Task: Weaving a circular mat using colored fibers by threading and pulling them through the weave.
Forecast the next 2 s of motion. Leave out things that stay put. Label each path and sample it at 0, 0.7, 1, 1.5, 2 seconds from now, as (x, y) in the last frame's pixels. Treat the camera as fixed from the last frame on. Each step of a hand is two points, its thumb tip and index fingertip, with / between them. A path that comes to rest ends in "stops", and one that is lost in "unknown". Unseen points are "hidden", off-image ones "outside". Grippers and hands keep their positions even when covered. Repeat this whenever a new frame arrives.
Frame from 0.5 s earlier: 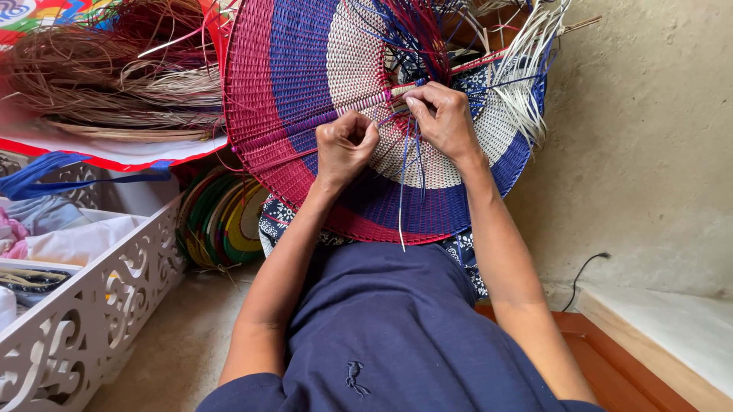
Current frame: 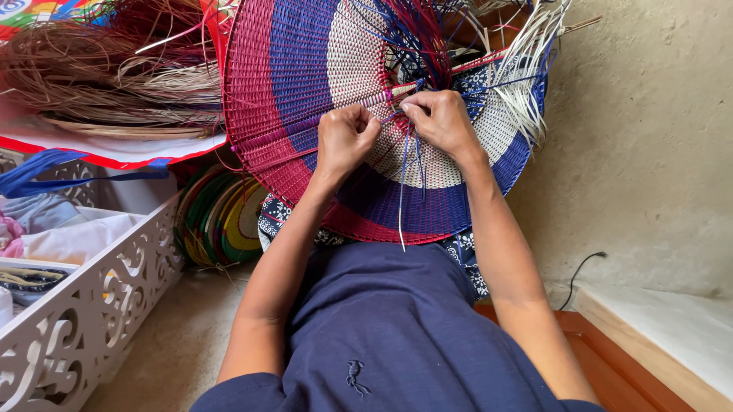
right hand: (407, 108)/(400, 108) (401, 109)/(396, 108) (405, 106)/(405, 110) (396, 106)/(413, 119) (401, 103)/(401, 102)

